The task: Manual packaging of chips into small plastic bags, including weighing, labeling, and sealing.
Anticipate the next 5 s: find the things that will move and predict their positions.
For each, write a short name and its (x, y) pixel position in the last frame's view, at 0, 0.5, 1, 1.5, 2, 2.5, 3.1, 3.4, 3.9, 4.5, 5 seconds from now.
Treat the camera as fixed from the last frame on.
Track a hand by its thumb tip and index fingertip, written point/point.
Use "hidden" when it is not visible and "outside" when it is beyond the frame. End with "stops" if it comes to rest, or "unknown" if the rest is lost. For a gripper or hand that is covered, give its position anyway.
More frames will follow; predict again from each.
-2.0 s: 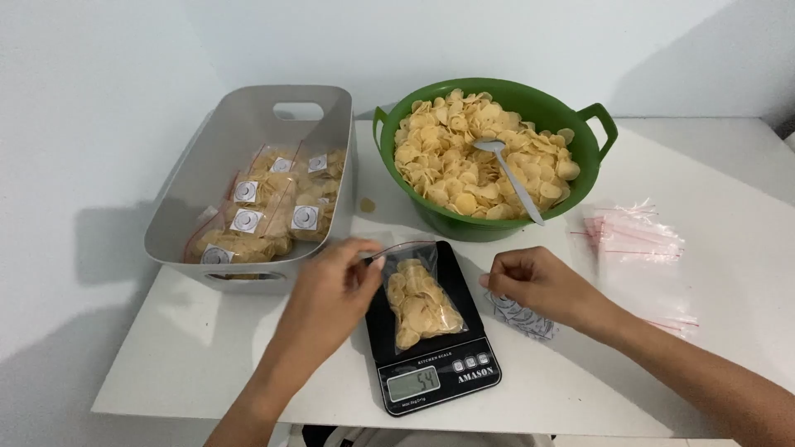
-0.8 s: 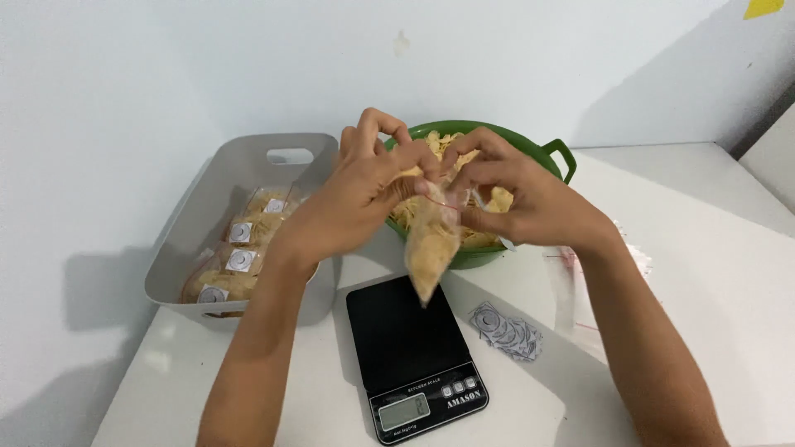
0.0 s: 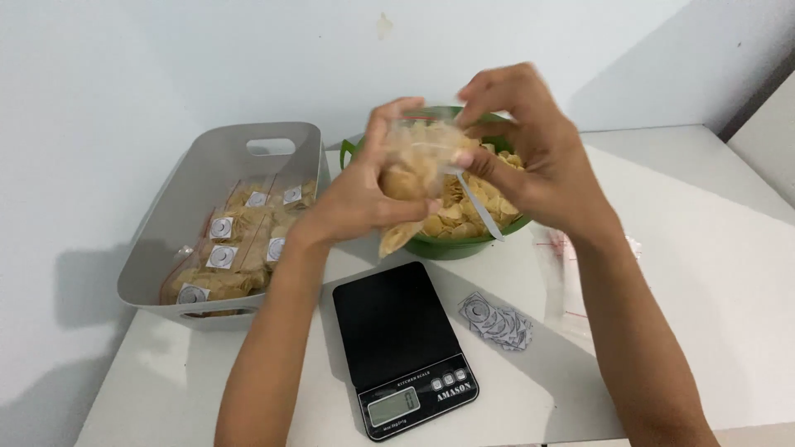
clear zip bag of chips: (410, 180) (344, 156) (343, 166) (321, 158) (329, 154) (320, 161) (328, 163) (332, 164) (367, 170) (386, 171) (359, 169)
metal spoon: (472, 197) (468, 188) (467, 144) (511, 117) (449, 117) (445, 123) (451, 141) (462, 137) (492, 101) (467, 93) (462, 187)
left hand: (436, 210)/(422, 104) (374, 168)/(346, 81) (362, 157)/(342, 104) (350, 135)/(344, 110) (360, 133)/(352, 115) (358, 147)/(346, 126) (359, 149)/(346, 128) (354, 160)/(346, 135) (383, 191)/(344, 145) (398, 185)/(361, 152) (379, 198)/(327, 138)
right hand: (459, 153)/(464, 122) (508, 247)/(496, 218) (479, 144)/(474, 142) (534, 77)/(529, 105) (473, 93)/(460, 104) (465, 98)/(454, 113) (467, 113)/(457, 132) (483, 112)/(469, 126) (526, 74)/(506, 92) (494, 60)/(478, 82) (469, 211)/(467, 204)

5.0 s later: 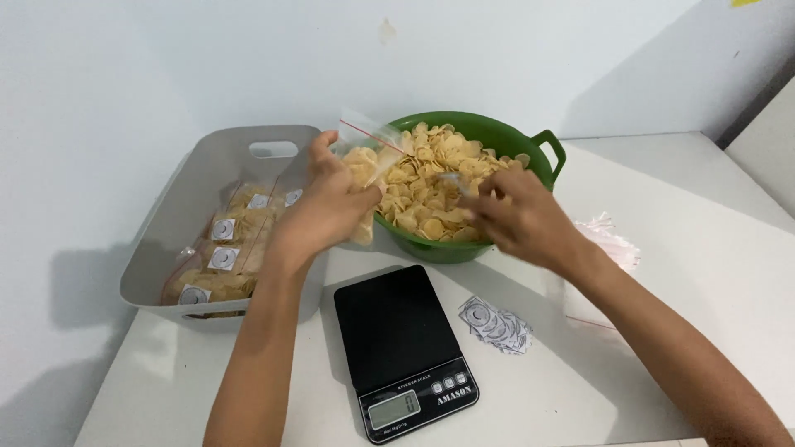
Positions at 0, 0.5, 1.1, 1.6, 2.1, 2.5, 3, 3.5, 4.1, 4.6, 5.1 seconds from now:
clear zip bag of chips: (364, 171) (371, 210) (375, 305) (388, 325) (394, 325) (394, 325) (394, 325) (394, 325) (394, 325) (395, 326) (411, 229)
metal spoon: (465, 190) (461, 212) stops
left hand: (383, 200)/(332, 141) (409, 225)/(330, 159) (370, 311)/(347, 271) (384, 325)/(373, 311) (346, 303)/(344, 296) (338, 300)/(337, 292) (341, 291)/(338, 288) (350, 278)/(344, 276) (363, 259)/(358, 258) (381, 265)/(374, 284) (414, 161)/(406, 185)
right hand: (471, 214)/(469, 207) (453, 271)/(444, 216) (403, 318)/(393, 288) (413, 334)/(403, 305) (452, 301)/(455, 310) (460, 298)/(466, 310) (465, 304)/(459, 312) (463, 306)/(456, 312) (463, 310)/(456, 318) (450, 342)/(448, 343) (417, 249)/(429, 133)

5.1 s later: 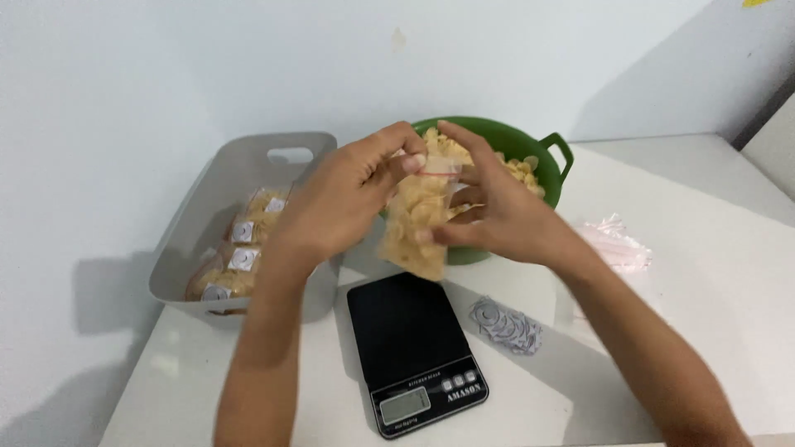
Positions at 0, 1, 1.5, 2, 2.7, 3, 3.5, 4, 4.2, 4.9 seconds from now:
clear zip bag of chips: (419, 217) (405, 153) (416, 164) (411, 155) (425, 172) (426, 172) (420, 159) (407, 162) (410, 183) (391, 234)
metal spoon: (471, 202) (476, 195) (499, 126) (533, 102) (505, 135) (506, 164) (504, 192) (506, 199) stops
left hand: (421, 152)/(413, 175) (428, 189)/(405, 135) (435, 197)/(414, 147) (420, 167)/(410, 137) (390, 179)/(414, 163) (404, 172)/(419, 164) (413, 173)/(415, 157) (432, 208)/(389, 121) (418, 227)/(387, 142) (394, 258)/(358, 188)
right hand: (425, 237)/(436, 126) (498, 229)/(491, 208) (511, 114)/(505, 119) (578, 75)/(565, 89) (509, 131)/(512, 135) (510, 190)/(509, 173) (528, 224)/(534, 209) (493, 196)/(498, 133) (446, 196)/(459, 183) (398, 183)/(397, 177)

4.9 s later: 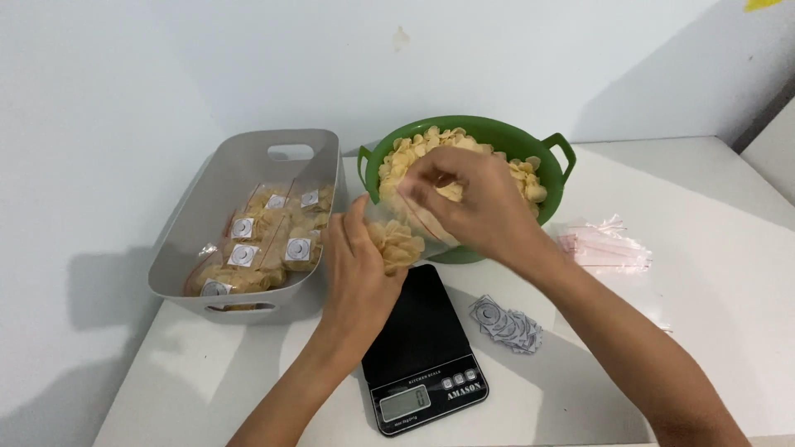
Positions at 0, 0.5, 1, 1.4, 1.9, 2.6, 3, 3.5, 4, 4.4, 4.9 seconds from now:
clear zip bag of chips: (396, 238) (390, 261) (395, 293) (406, 320) (406, 323) (406, 322) (406, 322) (408, 323) (414, 252) (432, 248) (430, 170)
left hand: (397, 262)/(363, 193) (420, 312)/(361, 233) (395, 308)/(369, 275) (404, 314)/(376, 294) (385, 302)/(358, 290) (358, 292)/(352, 291) (382, 272)/(377, 260) (395, 262)/(388, 267) (401, 199)/(423, 201) (419, 167)/(424, 186) (453, 233)/(421, 106)
right hand: (404, 187)/(403, 182) (397, 275)/(393, 236) (408, 292)/(414, 267) (411, 303)/(412, 289) (423, 293)/(446, 288) (448, 281)/(462, 287) (455, 301)/(457, 298) (465, 318)/(466, 315) (506, 226)/(461, 189) (478, 222)/(465, 218) (468, 120)/(472, 125)

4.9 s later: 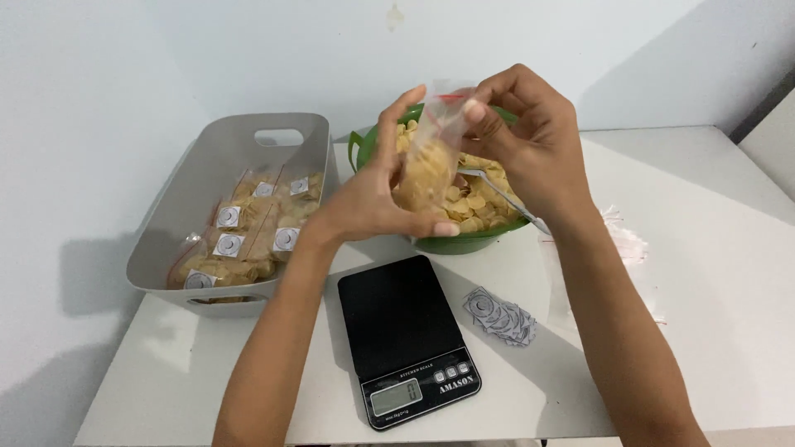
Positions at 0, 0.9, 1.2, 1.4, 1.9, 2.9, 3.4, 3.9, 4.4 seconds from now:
clear zip bag of chips: (429, 159) (365, 123) (361, 129) (361, 136) (368, 141) (364, 141) (366, 142) (374, 146) (396, 154)
metal spoon: (503, 194) (499, 179) (480, 137) (483, 121) (458, 141) (475, 146) (472, 141) (498, 119) (512, 98)
left hand: (452, 227)/(420, 89) (405, 160)/(373, 78) (402, 155)/(365, 76) (399, 139)/(373, 83) (403, 162)/(380, 107) (401, 163)/(374, 102) (397, 162)/(371, 102) (415, 168)/(370, 115) (417, 171)/(378, 137)
right hand: (470, 105)/(475, 111) (532, 202)/(533, 203) (484, 128)/(485, 124) (492, 111)/(484, 113) (468, 130)/(458, 137) (490, 133)/(478, 142) (489, 130)/(477, 136) (518, 106)/(504, 112) (546, 80)/(530, 96)

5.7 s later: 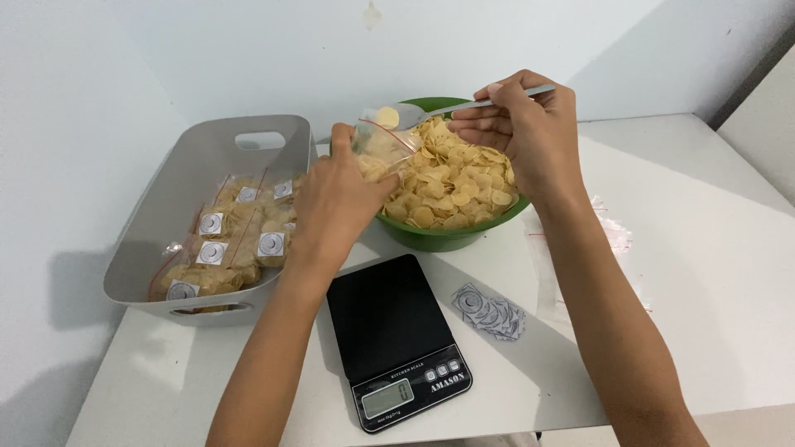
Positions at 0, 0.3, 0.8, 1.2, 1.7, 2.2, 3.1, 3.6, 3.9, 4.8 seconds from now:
clear zip bag of chips: (376, 158) (367, 149) (337, 126) (354, 163) (365, 258) (381, 308) (385, 317) (385, 317) (385, 317) (409, 302)
metal spoon: (461, 107) (481, 98) (467, 168) (464, 186) stops
left hand: (398, 179)/(353, 141) (388, 167)/(342, 130) (370, 161)/(305, 94) (380, 196)/(324, 134) (382, 281)/(339, 235) (386, 325)/(358, 284) (333, 305)/(320, 282) (331, 301)/(324, 277) (363, 265)/(364, 246) (409, 270)/(416, 263)
right hand: (497, 88)/(481, 104) (511, 84)/(496, 97) (477, 185)/(474, 172) (485, 212)/(483, 205) (393, 314)/(388, 261) (406, 341)/(397, 297) (445, 290)/(437, 284) (443, 294)/(434, 287) (435, 298)/(427, 286) (489, 238)/(455, 212)

